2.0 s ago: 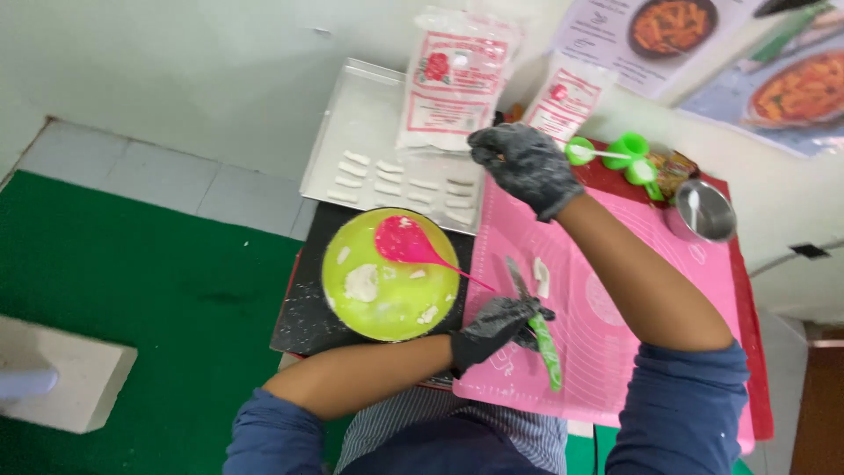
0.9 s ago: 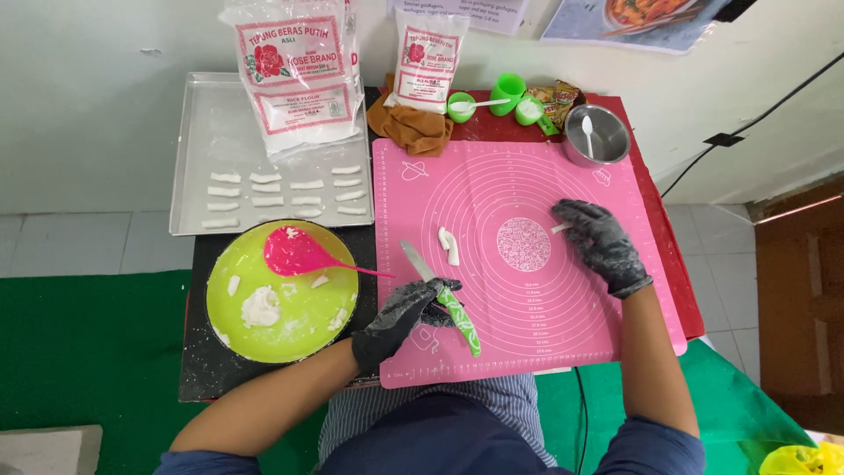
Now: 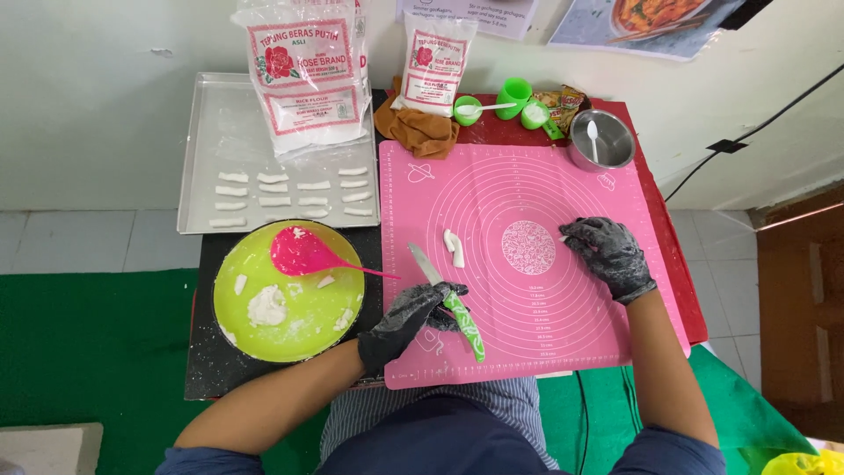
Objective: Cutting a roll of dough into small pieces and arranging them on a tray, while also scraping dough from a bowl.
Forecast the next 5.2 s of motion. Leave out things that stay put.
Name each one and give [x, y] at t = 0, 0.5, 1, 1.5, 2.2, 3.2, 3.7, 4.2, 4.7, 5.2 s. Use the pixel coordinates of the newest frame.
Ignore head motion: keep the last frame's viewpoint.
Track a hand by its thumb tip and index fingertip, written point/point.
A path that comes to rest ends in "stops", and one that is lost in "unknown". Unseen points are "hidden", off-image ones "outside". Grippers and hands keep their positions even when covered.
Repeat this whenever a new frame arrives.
short white dough piece: [566, 237] [539, 197] [334, 173] hidden hidden [314, 178] stops
left hand: [440, 290]/[454, 275] [433, 294]/[454, 286] [459, 292]/[468, 296] [461, 296]/[476, 294] [460, 296]/[478, 295] [458, 297]/[468, 297] [449, 299]/[463, 296] [449, 306]/[463, 287] [438, 306]/[463, 301] [440, 302]/[463, 288]
right hand: [568, 240]/[565, 231] [561, 221]/[542, 192] [342, 167]/[334, 157] [338, 182]/[316, 172] [330, 179]/[332, 182] [454, 166]/[439, 160] [470, 242]/[465, 226] [446, 249]/[452, 242] [455, 270]/[452, 225] [457, 264]/[456, 241]

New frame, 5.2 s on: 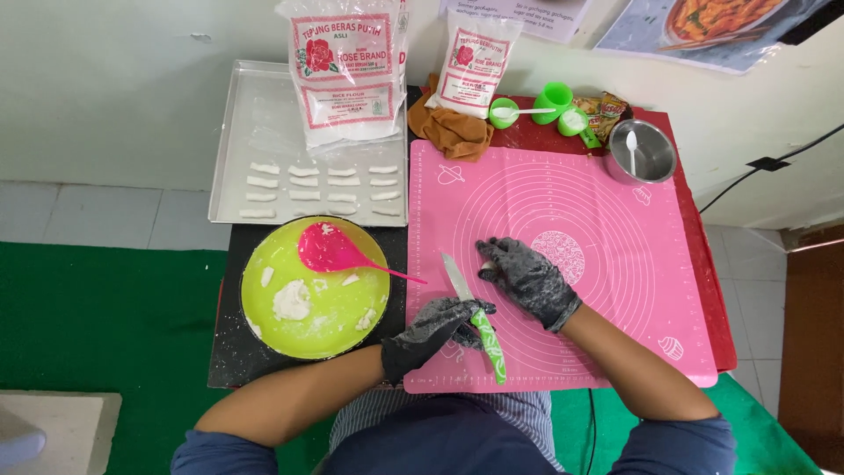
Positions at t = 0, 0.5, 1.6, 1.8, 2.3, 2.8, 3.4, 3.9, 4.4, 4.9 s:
white dough portion: [487, 263] hidden [589, 232] [596, 241] hidden hidden hidden [570, 239] [574, 252] [568, 245]
right hand: [480, 269]/[480, 246] [556, 237]/[556, 221] [609, 209]/[588, 223] [614, 212]/[603, 227] [647, 211]/[607, 242] [587, 213]/[567, 230] [589, 222]/[564, 210] [590, 239]/[573, 210] [591, 197]/[592, 177] [565, 250]/[568, 240]

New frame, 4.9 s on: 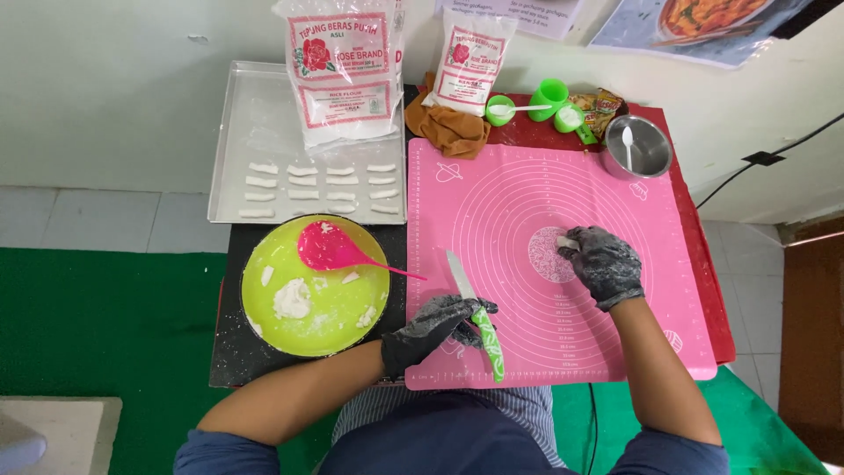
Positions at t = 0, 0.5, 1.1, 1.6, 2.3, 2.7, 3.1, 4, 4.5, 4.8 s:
white dough portion: [566, 243] [555, 226] hidden hidden [557, 235] hidden hidden hidden hidden hidden
left hand: [464, 307]/[483, 295] [462, 305]/[481, 292] [460, 301]/[478, 290] [465, 302]/[479, 294] [484, 300]/[489, 297] [469, 299]/[484, 294] [462, 306]/[482, 294] [473, 309]/[483, 297] [468, 305]/[487, 302] [475, 307]/[490, 302]
right hand: [563, 248]/[565, 238] [559, 222]/[550, 211] [508, 188]/[523, 147] [545, 271]/[549, 229] [533, 168]/[544, 133] [520, 202]/[532, 166] [542, 268]/[544, 229] [532, 178]/[551, 145] [539, 265]/[552, 223] [536, 228]/[551, 188]

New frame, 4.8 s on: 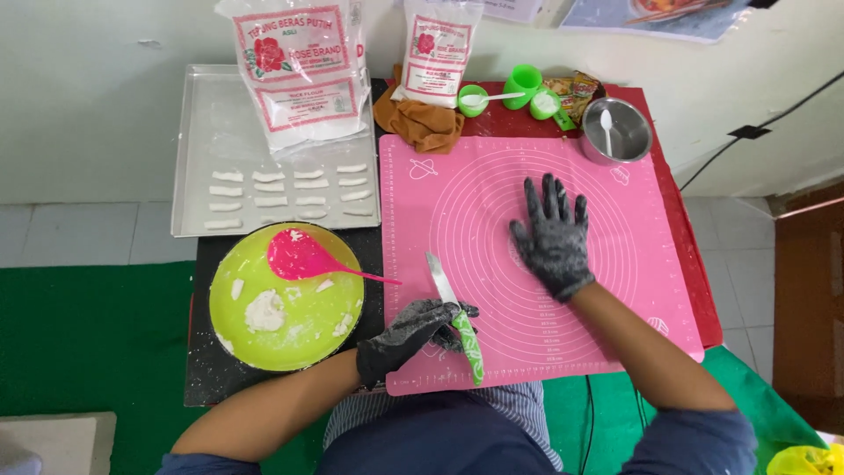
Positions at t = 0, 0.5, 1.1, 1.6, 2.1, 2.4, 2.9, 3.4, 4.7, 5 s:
white dough portion: hidden [531, 224] [527, 218] [523, 213] [523, 213] [523, 213] [524, 212] hidden [516, 206] [515, 210]
left hand: [452, 307]/[470, 300] [450, 315]/[467, 298] [454, 305]/[463, 301] [456, 307]/[463, 306] [449, 311]/[469, 302] [454, 301]/[468, 311] [446, 300]/[462, 302] [435, 303]/[462, 298] [444, 308]/[464, 296] [445, 312]/[468, 301]
right hand: [513, 222]/[526, 180] [510, 146]/[531, 113] [513, 261]/[519, 219] [501, 140]/[523, 101] [495, 182]/[515, 145] [510, 242]/[526, 199] [492, 147]/[510, 107] [495, 170]/[511, 134] [496, 155]/[511, 126] [499, 221]/[513, 180]

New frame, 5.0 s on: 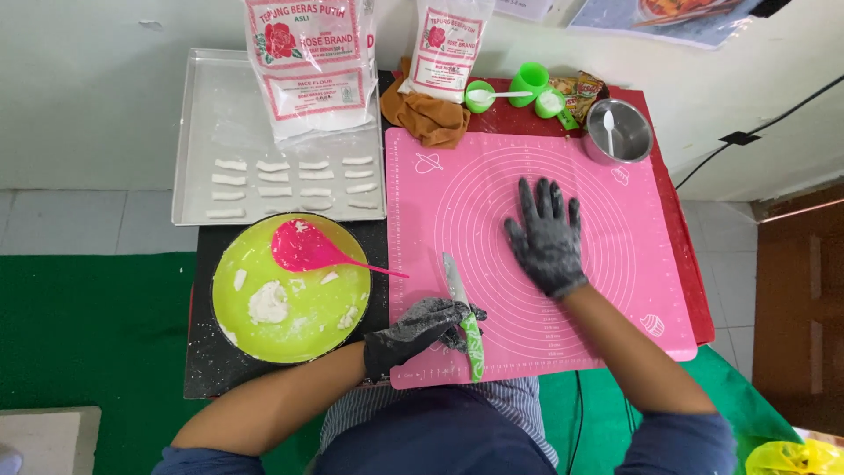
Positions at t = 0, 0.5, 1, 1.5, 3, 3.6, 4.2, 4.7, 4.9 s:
knife with green patterned handle: [467, 315] [467, 317] [468, 320] [470, 320] [468, 323] [457, 303] [462, 291] [584, 252] [572, 252]
left hand: [447, 309]/[470, 299] [468, 311]/[479, 299] [460, 317]/[479, 302] [462, 322]/[478, 304] [471, 317]/[482, 315] [461, 290]/[471, 292] [438, 291]/[453, 285] [453, 300]/[476, 284] [454, 300]/[482, 289]
right hand: [505, 219]/[519, 179] [498, 174]/[514, 137] [499, 147]/[518, 118] [513, 246]/[525, 203] [504, 179]/[521, 139] [543, 263]/[541, 233] [468, 314]/[473, 292] [587, 272]/[589, 274] [572, 275]/[579, 262]

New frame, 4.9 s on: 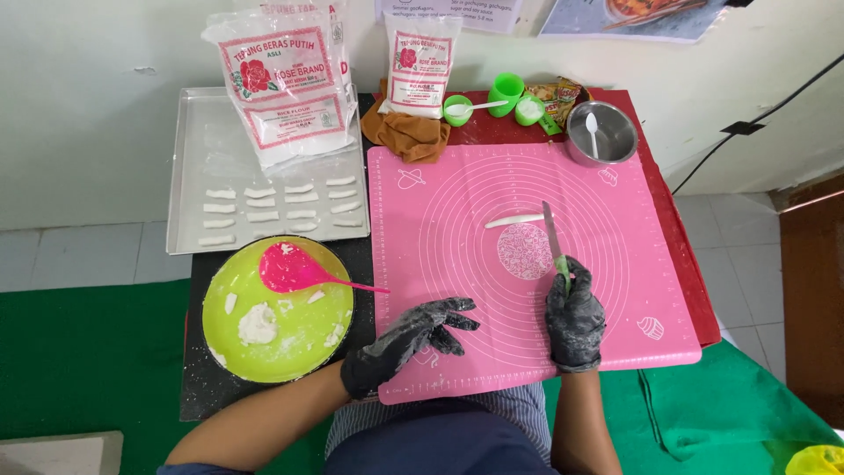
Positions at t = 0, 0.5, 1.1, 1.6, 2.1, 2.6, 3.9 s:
knife with green patterned handle: [559, 257] [549, 260] stops
left hand: [438, 313]/[469, 300] [422, 302]/[468, 289] [422, 301]/[467, 286] [425, 304]/[468, 288] stops
right hand: [561, 281]/[568, 266] [557, 282]/[561, 259] [553, 284]/[559, 258] [552, 283]/[556, 259] [546, 282]/[557, 268] [544, 283]/[553, 268] [540, 282]/[544, 271]

